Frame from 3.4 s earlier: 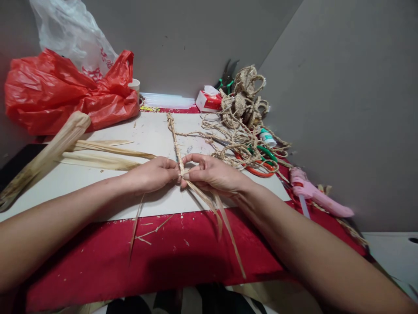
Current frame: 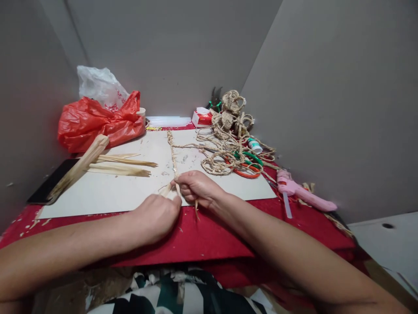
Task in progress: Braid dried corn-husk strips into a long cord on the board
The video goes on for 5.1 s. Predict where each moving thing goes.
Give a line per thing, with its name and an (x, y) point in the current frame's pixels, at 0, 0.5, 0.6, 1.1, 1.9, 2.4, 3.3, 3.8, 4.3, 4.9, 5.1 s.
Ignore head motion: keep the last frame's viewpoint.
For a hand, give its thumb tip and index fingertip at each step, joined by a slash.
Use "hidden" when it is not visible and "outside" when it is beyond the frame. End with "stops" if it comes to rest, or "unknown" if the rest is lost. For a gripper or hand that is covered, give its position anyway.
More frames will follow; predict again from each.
left hand: (173, 212)/(175, 210) (179, 177)/(178, 181) (179, 178)/(178, 183) (181, 178)/(178, 186) (182, 177)/(171, 186) (180, 178)/(173, 186) (175, 180)/(170, 190) (171, 199)/(173, 196) (174, 171)/(175, 173) (179, 181)/(178, 191) (179, 181)/(174, 189)
right hand: (174, 182)/(177, 184) (177, 181)/(180, 181) (178, 180)/(180, 183) (182, 180)/(183, 188) (179, 189)/(182, 197) (177, 217)/(186, 224) (176, 179)/(183, 186) (173, 180)/(182, 189) (176, 179)/(178, 185) (178, 183)/(179, 192) (180, 184)/(182, 193)

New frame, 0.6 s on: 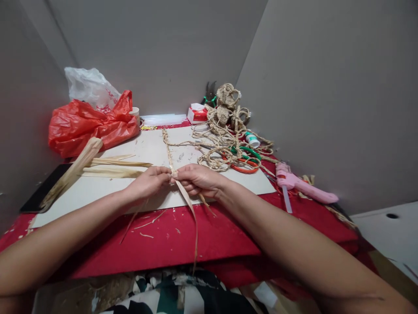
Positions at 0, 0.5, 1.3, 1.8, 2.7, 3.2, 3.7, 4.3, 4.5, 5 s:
left hand: (174, 179)/(174, 184) (176, 178)/(173, 187) (177, 178)/(166, 187) (175, 179)/(168, 187) (170, 181)/(166, 191) (167, 200)/(170, 197) (168, 172)/(169, 173) (174, 182)/(174, 191) (175, 182)/(169, 190) (174, 183)/(172, 193)
right hand: (173, 181)/(175, 183) (178, 180)/(179, 189) (175, 189)/(178, 198) (171, 220)/(182, 227) (171, 179)/(179, 187) (168, 181)/(178, 189) (170, 179)/(173, 185) (174, 184)/(175, 193) (175, 185)/(178, 194) (173, 190)/(176, 201)

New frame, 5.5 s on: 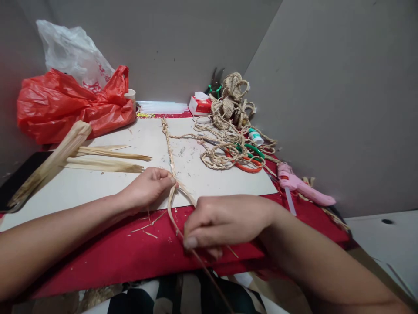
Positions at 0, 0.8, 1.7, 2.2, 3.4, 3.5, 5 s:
braided corn-husk cord: (170, 154) (169, 153) (170, 155) (171, 150) (171, 155) (170, 154) (148, 138)
left hand: (180, 182)/(175, 191) (177, 184)/(175, 193) (172, 241)/(171, 246) (178, 179)/(175, 188) (177, 185)/(174, 196) (178, 183)/(169, 193) (173, 186)/(180, 187)
right hand: (183, 229)/(199, 244) (173, 180)/(187, 189) (174, 183)/(174, 191) (176, 179)/(178, 187) (176, 193)/(176, 206) (176, 197)/(179, 207) (95, 160)/(99, 156)

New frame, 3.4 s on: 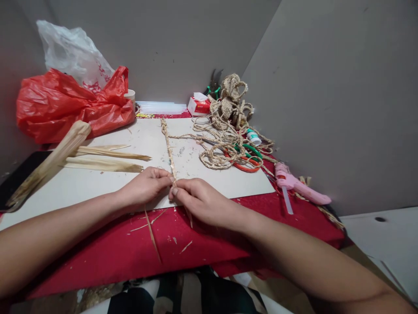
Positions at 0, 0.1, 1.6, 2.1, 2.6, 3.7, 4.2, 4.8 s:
braided corn-husk cord: (170, 154) (169, 154) (147, 138) (142, 139) (156, 167) (164, 157) (162, 157) (155, 150)
wide dried corn-husk strip: (104, 164) (104, 164) (118, 167) (117, 162) (114, 150) (176, 255) (173, 258) (166, 240)
left hand: (176, 184)/(173, 195) (177, 182)/(168, 192) (172, 186)/(179, 186) (174, 180)/(180, 177) (173, 186)/(174, 192) (171, 179)/(169, 189) (169, 177)/(167, 188) (163, 176)/(164, 187)
right hand: (175, 192)/(175, 204) (175, 196)/(177, 206) (95, 160)/(98, 155) (91, 152)/(94, 147) (97, 148)/(100, 153) (161, 227)/(174, 225) (164, 229)/(178, 233) (167, 214)/(171, 220)

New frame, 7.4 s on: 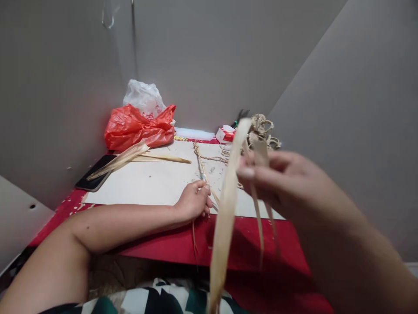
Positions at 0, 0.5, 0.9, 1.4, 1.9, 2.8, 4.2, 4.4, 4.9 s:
braided corn-husk cord: (200, 166) (203, 177) (208, 165) (209, 162) (207, 162) (206, 162) (209, 166) (209, 167) (210, 179)
wide dried corn-husk strip: (226, 214) (121, 177) stops
narrow corn-husk strip: (266, 188) (227, 196) (258, 196) (230, 225) (218, 232) (213, 245) hidden (211, 207) (186, 139)
left hand: (213, 186)/(209, 194) (210, 186)/(209, 193) (216, 183)/(212, 192) (214, 182)/(212, 192) (213, 181)/(209, 191) (210, 178)/(209, 186) (215, 183)/(210, 190) (216, 182)/(211, 191) (215, 185)/(215, 191)
right hand: (225, 170)/(229, 180) (198, 154)/(191, 160) (226, 163)/(217, 170) (225, 186)/(215, 184) (214, 200)/(218, 203) (208, 200)/(212, 204) unknown

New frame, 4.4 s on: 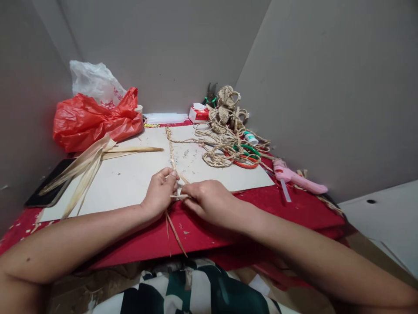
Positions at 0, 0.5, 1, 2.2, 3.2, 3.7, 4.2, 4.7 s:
braided corn-husk cord: (172, 155) (177, 167) (173, 152) (176, 156) stops
narrow corn-husk strip: (179, 197) (136, 130) (219, 163) (210, 181) (198, 182) (190, 186) (219, 209) (202, 218)
left hand: (181, 170)/(178, 180) (182, 173)/(183, 179) (184, 174)/(186, 181) (187, 178)/(184, 184) stops
right hand: (189, 201)/(187, 202) (139, 146)/(136, 143) (199, 161)/(193, 156) (189, 178)/(190, 184) (204, 180)/(202, 192) (187, 190)/(191, 197) (191, 181)/(195, 182) (184, 180)/(190, 183)

